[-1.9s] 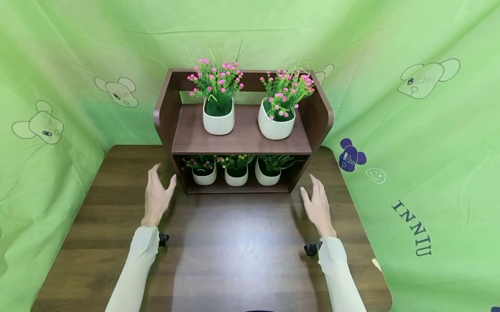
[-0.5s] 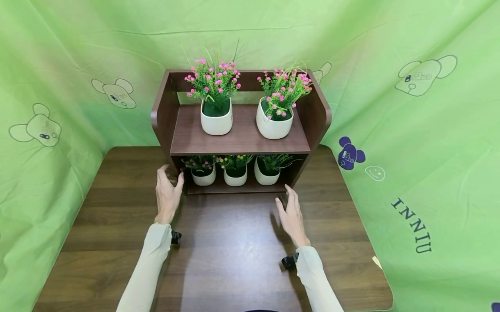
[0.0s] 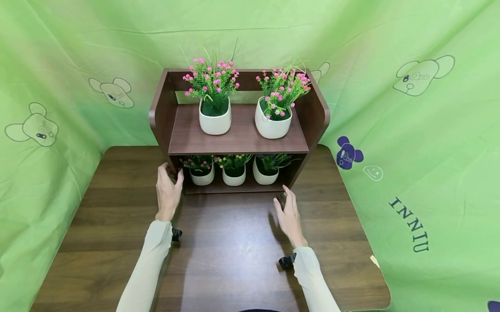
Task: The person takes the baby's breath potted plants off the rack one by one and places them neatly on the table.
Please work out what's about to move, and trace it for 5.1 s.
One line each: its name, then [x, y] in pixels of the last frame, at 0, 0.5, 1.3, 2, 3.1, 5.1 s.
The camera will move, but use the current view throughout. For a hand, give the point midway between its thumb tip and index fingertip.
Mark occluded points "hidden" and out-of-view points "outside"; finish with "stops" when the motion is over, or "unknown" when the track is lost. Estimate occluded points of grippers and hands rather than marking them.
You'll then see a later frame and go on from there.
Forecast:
right hand: [293, 191] [289, 186] [289, 177] [288, 175] [282, 170] [282, 179]

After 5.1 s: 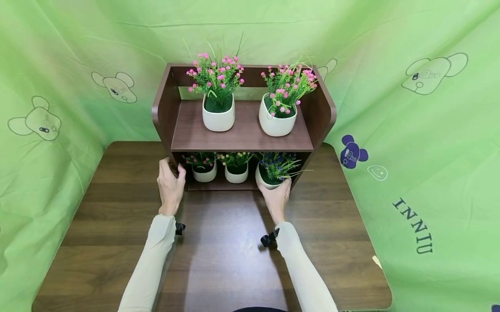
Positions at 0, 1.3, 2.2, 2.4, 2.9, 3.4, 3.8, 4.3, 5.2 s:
purple-flowered plant in white pot: [273, 173] [277, 202] [278, 213] stops
right hand: [285, 178] [288, 211] [289, 220] [289, 220] [288, 222] [291, 232] [293, 235] [293, 229] [274, 211]

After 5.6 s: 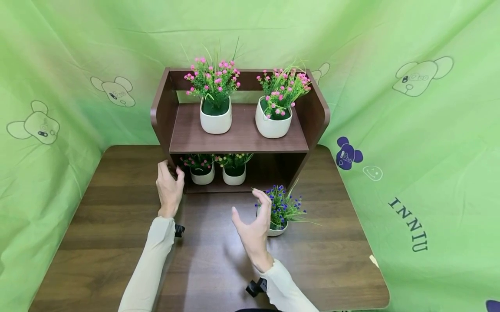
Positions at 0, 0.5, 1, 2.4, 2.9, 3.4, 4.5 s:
yellow-flowered plant in white pot: [234, 170] [234, 170] [234, 170] [234, 169] [235, 168] [234, 169] [235, 180]
right hand: [256, 200] [246, 188] [237, 182] [249, 172] [248, 172] [248, 173] [247, 186]

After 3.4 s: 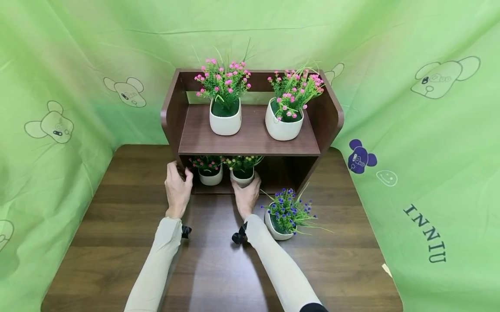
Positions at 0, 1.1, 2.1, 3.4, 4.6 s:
yellow-flowered plant in white pot: [243, 171] [243, 182] [244, 202] [244, 223] [242, 224]
right hand: [257, 175] [255, 188] [256, 212] [257, 235] [256, 236]

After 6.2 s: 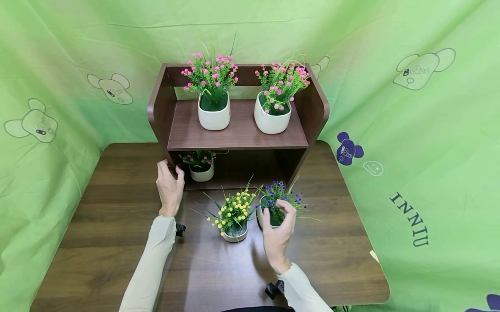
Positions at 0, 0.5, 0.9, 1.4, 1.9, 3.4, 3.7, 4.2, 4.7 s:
left hand: [186, 165] [187, 165] [187, 166] [187, 166] [187, 167] [211, 175] [213, 170] stops
right hand: [285, 206] [309, 180] [318, 161] [320, 148] stops

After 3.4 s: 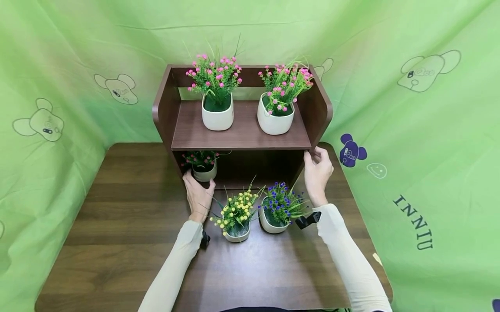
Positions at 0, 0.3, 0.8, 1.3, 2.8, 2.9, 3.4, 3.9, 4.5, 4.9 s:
deep pink-flowered plant in white pot: [203, 166] [203, 166] [204, 165] [204, 165] [199, 187] [198, 191] [198, 201] [196, 209] stops
left hand: [214, 175] [216, 170] [217, 167] [217, 168] [213, 197] [213, 201] [211, 214] [214, 220] stops

